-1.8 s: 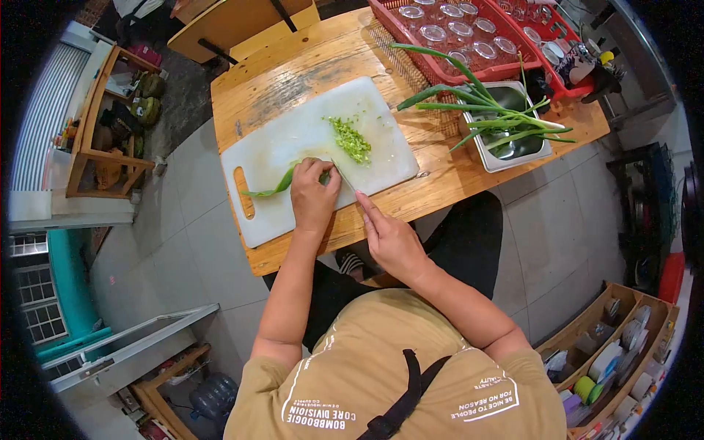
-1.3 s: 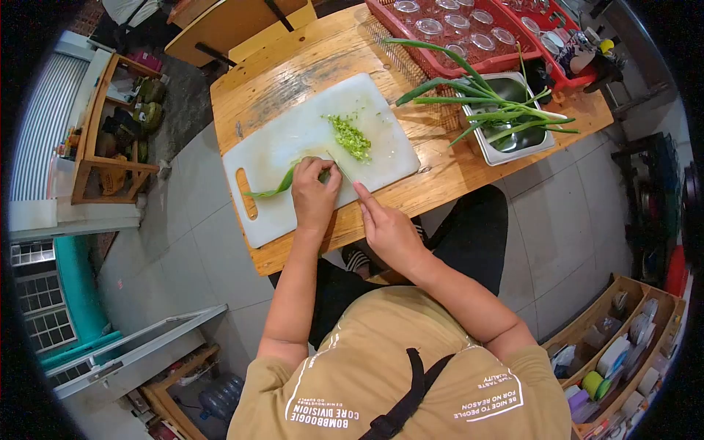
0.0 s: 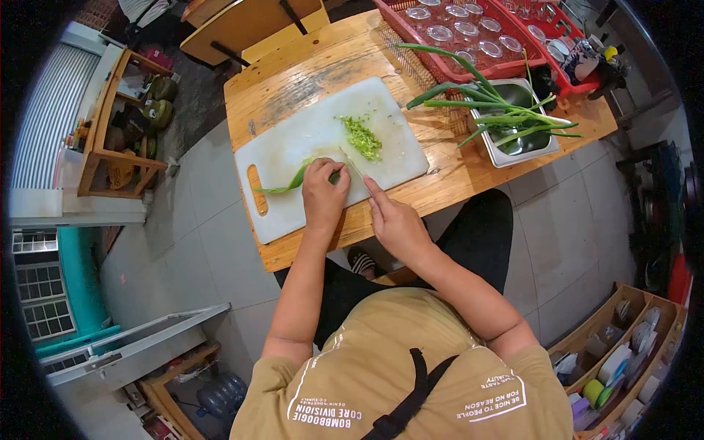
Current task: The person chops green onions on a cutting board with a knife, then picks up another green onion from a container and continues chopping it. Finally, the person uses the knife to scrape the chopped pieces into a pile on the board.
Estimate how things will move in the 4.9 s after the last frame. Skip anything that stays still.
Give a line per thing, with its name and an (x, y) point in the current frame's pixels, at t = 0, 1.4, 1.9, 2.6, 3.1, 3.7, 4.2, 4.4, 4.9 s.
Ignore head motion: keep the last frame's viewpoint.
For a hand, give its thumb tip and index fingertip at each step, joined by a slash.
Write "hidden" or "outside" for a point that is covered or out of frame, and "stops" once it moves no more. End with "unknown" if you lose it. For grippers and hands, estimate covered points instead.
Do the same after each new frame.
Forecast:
right hand: (372, 202)/(368, 174) (374, 219)/(370, 189) (370, 213)/(367, 185) (368, 206)/(365, 177) (365, 204)/(358, 179) (367, 207)/(359, 179) (375, 209)/(370, 182) (373, 211)/(367, 184) (367, 209)/(364, 181)

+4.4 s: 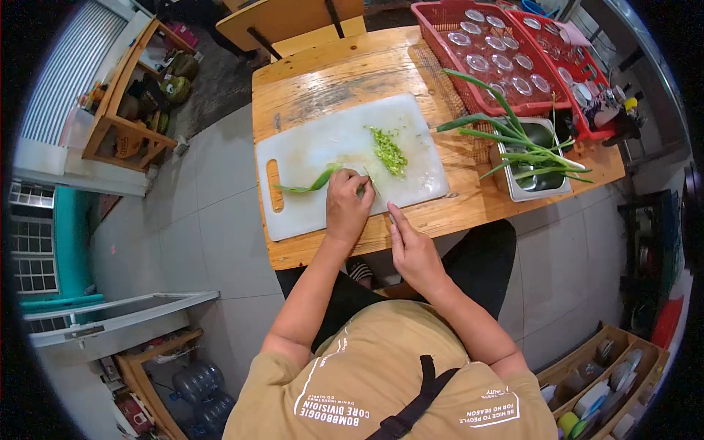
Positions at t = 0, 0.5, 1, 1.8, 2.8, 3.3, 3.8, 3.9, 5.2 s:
small kitchen knife: (386, 202) (381, 197) (386, 196) (386, 196) (387, 206) (392, 193) (382, 189) stops

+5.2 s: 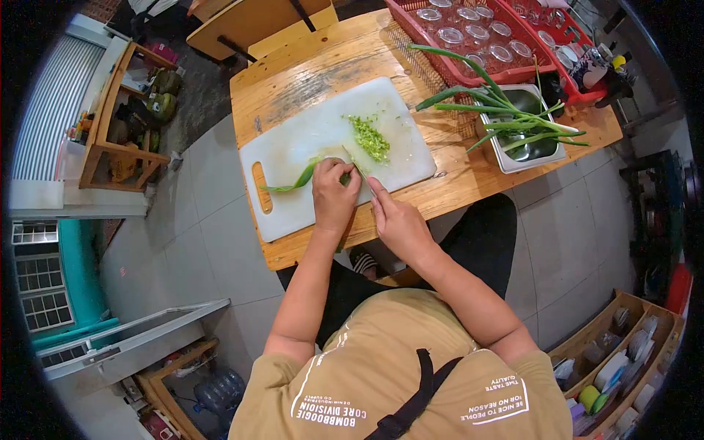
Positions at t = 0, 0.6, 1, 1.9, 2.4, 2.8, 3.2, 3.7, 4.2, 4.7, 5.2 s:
small kitchen knife: (365, 177) (374, 184) (370, 186) (376, 186) (372, 185) (370, 178) (372, 187) stops
right hand: (375, 204)/(372, 178) (383, 207)/(380, 182) (379, 210)/(376, 185) (385, 209)/(383, 185) (381, 210)/(378, 185) (378, 199)/(375, 173) (381, 212)/(378, 186) stops

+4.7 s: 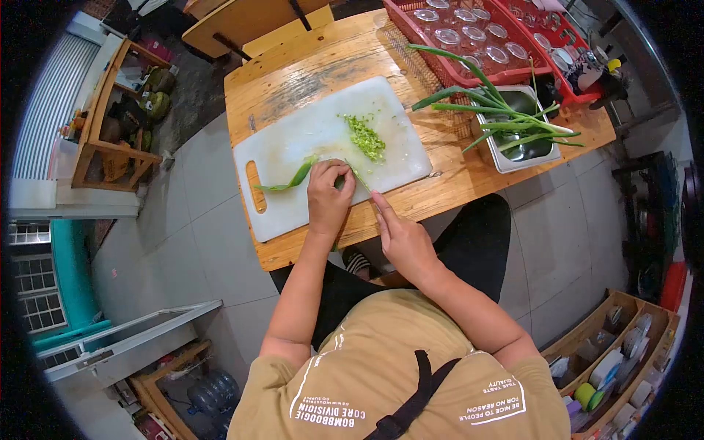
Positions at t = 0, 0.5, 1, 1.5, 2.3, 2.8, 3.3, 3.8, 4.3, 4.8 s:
small kitchen knife: (368, 190) (371, 188) (363, 185) (367, 181) (376, 178) (378, 189) (390, 199) (382, 185) (375, 183) (373, 177)
long green onion stalk: (340, 183) (341, 184) (340, 184) (332, 185) (333, 244) (331, 237) stops
left hand: (349, 171)/(346, 167) (349, 174)/(346, 167) (348, 174)/(346, 169) (337, 176)/(336, 167) (351, 189)/(373, 172) (347, 182)/(366, 164) (348, 173)/(357, 157) (352, 170)/(346, 162) stops
right hand: (377, 217)/(375, 189) (380, 214)/(379, 185) (371, 212)/(369, 182) (377, 206)/(372, 179) (384, 214)/(376, 182) (385, 216)/(378, 189) (402, 220)/(400, 200) (394, 212)/(389, 181) (385, 208)/(378, 180) (383, 202)/(378, 175)

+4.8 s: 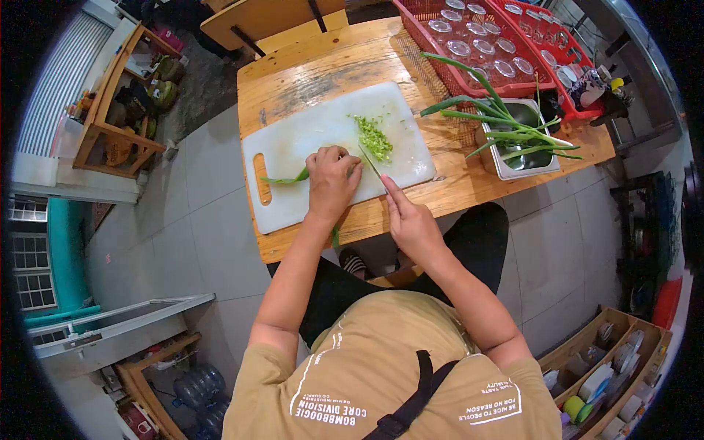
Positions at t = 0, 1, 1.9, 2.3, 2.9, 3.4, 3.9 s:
long green onion stalk: (336, 233) (335, 234) (336, 235) (336, 235) (335, 225) (336, 228) (349, 180)
left hand: (360, 165)/(357, 159) (355, 163)/(352, 160) (357, 162)/(353, 159) (356, 162)/(352, 159) (337, 172)/(333, 165) (345, 170)/(339, 165) (358, 171)/(355, 167)
right hand: (388, 201)/(385, 174) (381, 208)/(378, 181) (386, 204)/(383, 177) (388, 197)/(386, 171) (383, 206)/(379, 179) (385, 206)/(381, 180) (390, 217)/(388, 187)

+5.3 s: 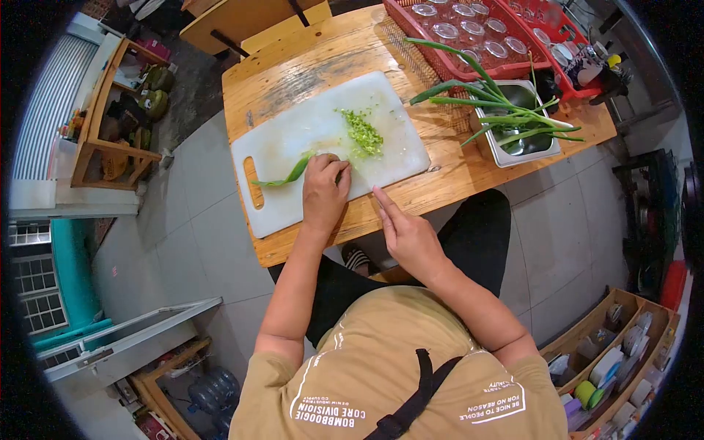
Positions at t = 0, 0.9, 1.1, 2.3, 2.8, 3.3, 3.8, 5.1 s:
small kitchen knife: (371, 187) (364, 183) (360, 175) (359, 178) (367, 187) (367, 189) (363, 183) (360, 185)
right hand: (382, 214)/(378, 183) (376, 210)/(371, 180) (370, 203)/(366, 173) (369, 206)/(365, 175) (376, 213)/(373, 186) (378, 217)/(373, 187) (375, 208)/(370, 179) (371, 213)/(366, 184)

